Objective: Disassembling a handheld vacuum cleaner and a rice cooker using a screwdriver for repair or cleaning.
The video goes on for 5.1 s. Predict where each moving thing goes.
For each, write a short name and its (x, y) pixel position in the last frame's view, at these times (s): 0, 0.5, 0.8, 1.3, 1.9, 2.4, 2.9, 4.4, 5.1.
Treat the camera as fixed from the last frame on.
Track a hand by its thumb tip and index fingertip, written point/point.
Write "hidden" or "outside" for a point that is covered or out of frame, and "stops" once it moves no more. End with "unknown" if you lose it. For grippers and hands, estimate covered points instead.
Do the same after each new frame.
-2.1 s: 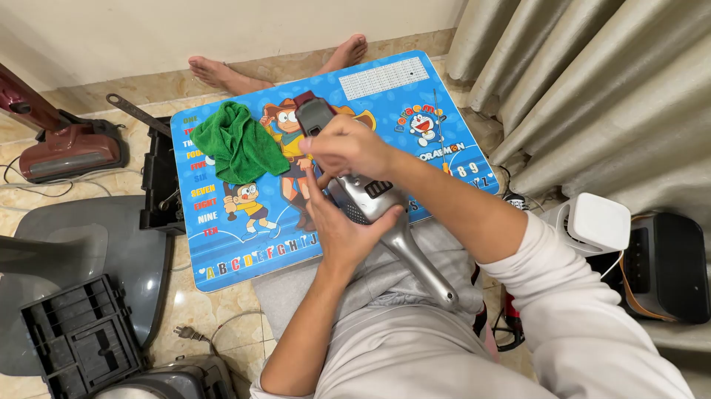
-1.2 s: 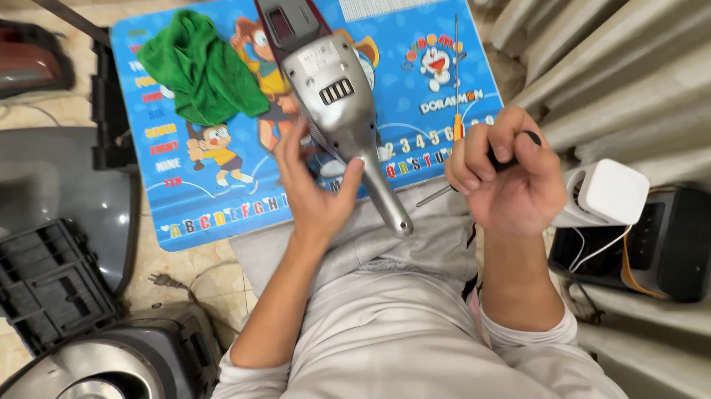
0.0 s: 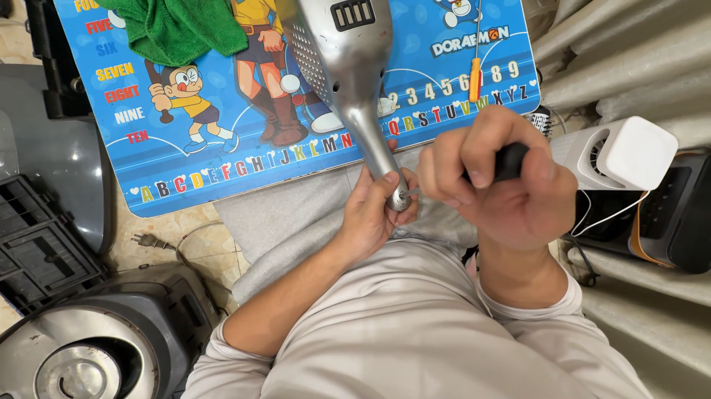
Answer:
silver handheld vacuum cleaner: (347, 42) (345, 42) (343, 40) (342, 40) (347, 35) (336, 33) (339, 32) stops
black-handled screwdriver: (498, 166) (469, 202) (490, 175) (483, 165) (453, 216) (422, 195) (406, 198) hidden hidden
left hand: (394, 174)/(396, 144) (392, 172)/(394, 142) (391, 173)/(394, 142) (390, 171)/(392, 143) (377, 169)/(384, 145) (364, 156)/(379, 148) (365, 156)/(377, 143) (367, 154)/(380, 146) (362, 159)/(402, 184)
right hand: (535, 158)/(483, 180) (526, 196)/(437, 225) (524, 160)/(467, 199) (508, 138)/(460, 187) (480, 237)/(413, 224) (402, 210)/(438, 171) (425, 209)/(430, 188) (396, 273)/(402, 289) (376, 220)/(397, 231)

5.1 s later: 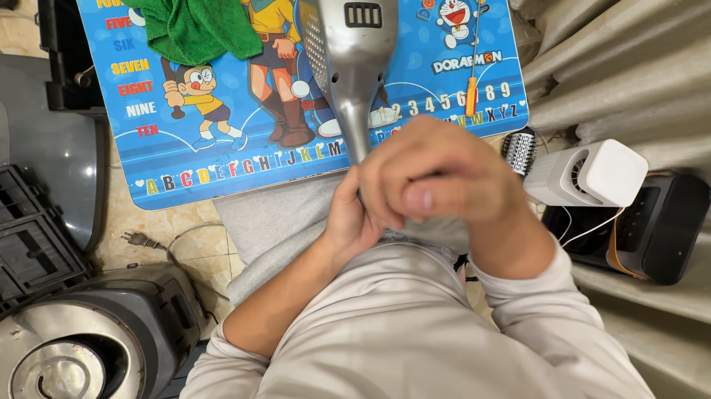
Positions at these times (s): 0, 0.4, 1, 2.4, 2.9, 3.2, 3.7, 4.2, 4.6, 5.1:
black-handled screwdriver: hidden (430, 169) (433, 191) (434, 195) (452, 193) (431, 200) (398, 187) (398, 193) (390, 210) (388, 185)
left hand: (367, 163)/(404, 188) (384, 165)/(376, 178) (385, 166)/(373, 181) (386, 165)/(378, 173) (365, 156)/(382, 147) (363, 140)/(375, 128) (367, 138)/(372, 124) (367, 137)/(365, 148) (364, 135)/(356, 153) (364, 139)/(356, 155)
right hand: (406, 199)/(414, 219) (427, 147)/(430, 186) (447, 219)/(443, 215) (446, 175)/(434, 212) (461, 195)/(442, 222) (442, 215)/(412, 234) (397, 203)/(428, 185) (377, 210)/(399, 185) (368, 216)/(391, 206) (376, 202)/(385, 181)

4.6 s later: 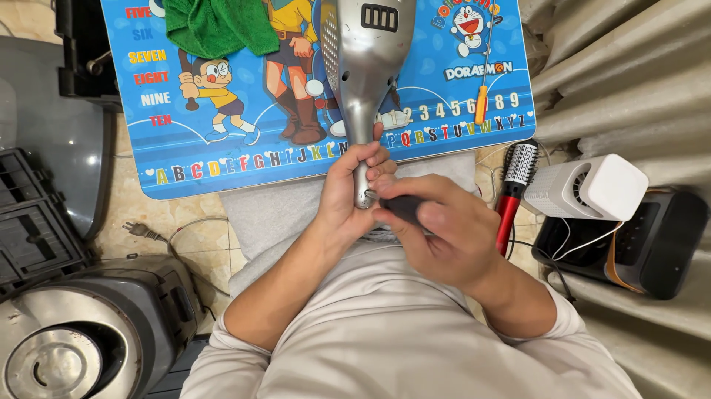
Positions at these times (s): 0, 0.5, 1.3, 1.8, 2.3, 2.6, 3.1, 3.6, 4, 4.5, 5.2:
silver handheld vacuum cleaner: (369, 41) (367, 43) (369, 45) (376, 49) (367, 51) (354, 50) (341, 42) (344, 41) (337, 42) (345, 46) (335, 45)
black-handled screwdriver: (404, 207) (405, 182) (394, 188) (447, 198) (438, 206) (432, 203) (422, 198) (415, 200) (422, 196) (415, 200) (401, 199)
left hand: (377, 135)/(367, 152) (377, 139)/(367, 154) (381, 150)/(381, 132) (391, 152)/(387, 137) (384, 148)/(373, 137) (373, 151)/(362, 130) (362, 145)/(351, 129) (364, 146)/(352, 128) (364, 149)/(351, 131) (364, 150)/(351, 137) (360, 147)/(347, 142)
right hand: (380, 213)/(408, 202) (390, 199)/(405, 178) (423, 201)/(392, 200) (523, 213)/(480, 195) (467, 217)/(452, 208) (433, 206)/(451, 212) (469, 216)/(427, 189) (418, 212)/(438, 197) (419, 208)/(447, 201) (420, 206)/(442, 199) (433, 207)/(414, 182)

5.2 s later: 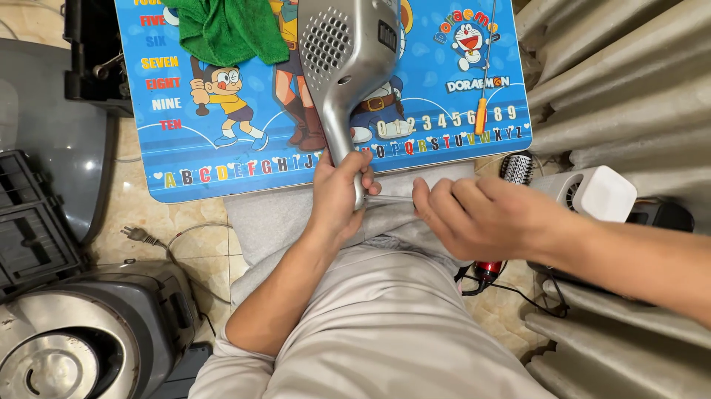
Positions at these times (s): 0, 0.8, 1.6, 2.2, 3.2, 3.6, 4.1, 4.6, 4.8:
silver handheld vacuum cleaner: (348, 52) (350, 58) (358, 58) (345, 52) (348, 52) (362, 57) (349, 51) (358, 49) (362, 53)
black-handled screwdriver: (411, 201) (417, 203) (427, 207) (413, 205) (416, 209) (425, 212) stops
right hand: (443, 208)/(424, 184) (443, 209)/(429, 190) (418, 218)/(419, 208) (448, 209)/(427, 193) (454, 218)/(424, 193) (423, 217)/(427, 231) (442, 213)/(431, 191) (424, 220)/(427, 201) (420, 214)/(426, 234)

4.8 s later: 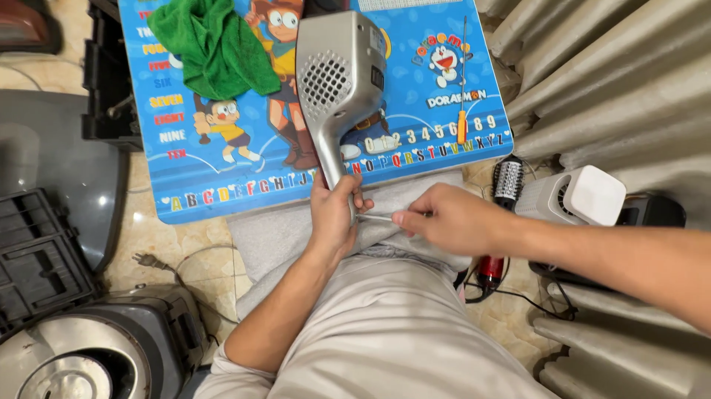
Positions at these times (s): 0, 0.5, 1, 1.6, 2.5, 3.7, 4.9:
silver handheld vacuum cleaner: (341, 80) (326, 77) (332, 80) (321, 78) stops
black-handled screwdriver: (407, 219) (392, 212) (410, 212) (396, 211) (409, 208) (401, 209) (400, 210)
right hand: (405, 220)/(413, 239) (419, 220)/(408, 200) (402, 218)/(405, 229) (420, 213)/(423, 203) (421, 207)/(413, 198) (421, 210)/(412, 192) (420, 212)/(427, 200)

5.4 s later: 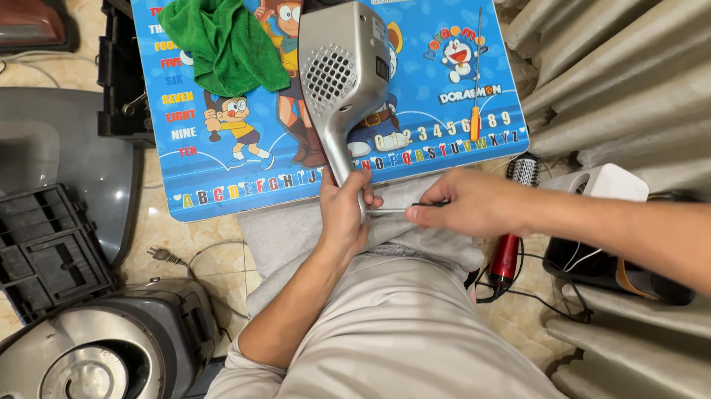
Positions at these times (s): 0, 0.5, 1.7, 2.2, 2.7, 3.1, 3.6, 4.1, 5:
silver handheld vacuum cleaner: (343, 75) (329, 71) (331, 74) (337, 76) (324, 73) (331, 75) (327, 73) stops
black-handled screwdriver: (420, 207) (410, 208) (413, 215) (423, 211) (403, 212) (420, 216) (409, 213) (403, 212) (397, 214)
right hand: (417, 218)/(425, 234) (427, 211)/(425, 199) (434, 215)/(414, 197) (407, 221)/(419, 229) (431, 207)/(416, 191) (405, 217)/(438, 232) (416, 222)/(410, 200) (422, 217)/(420, 208) (414, 230)/(408, 213)

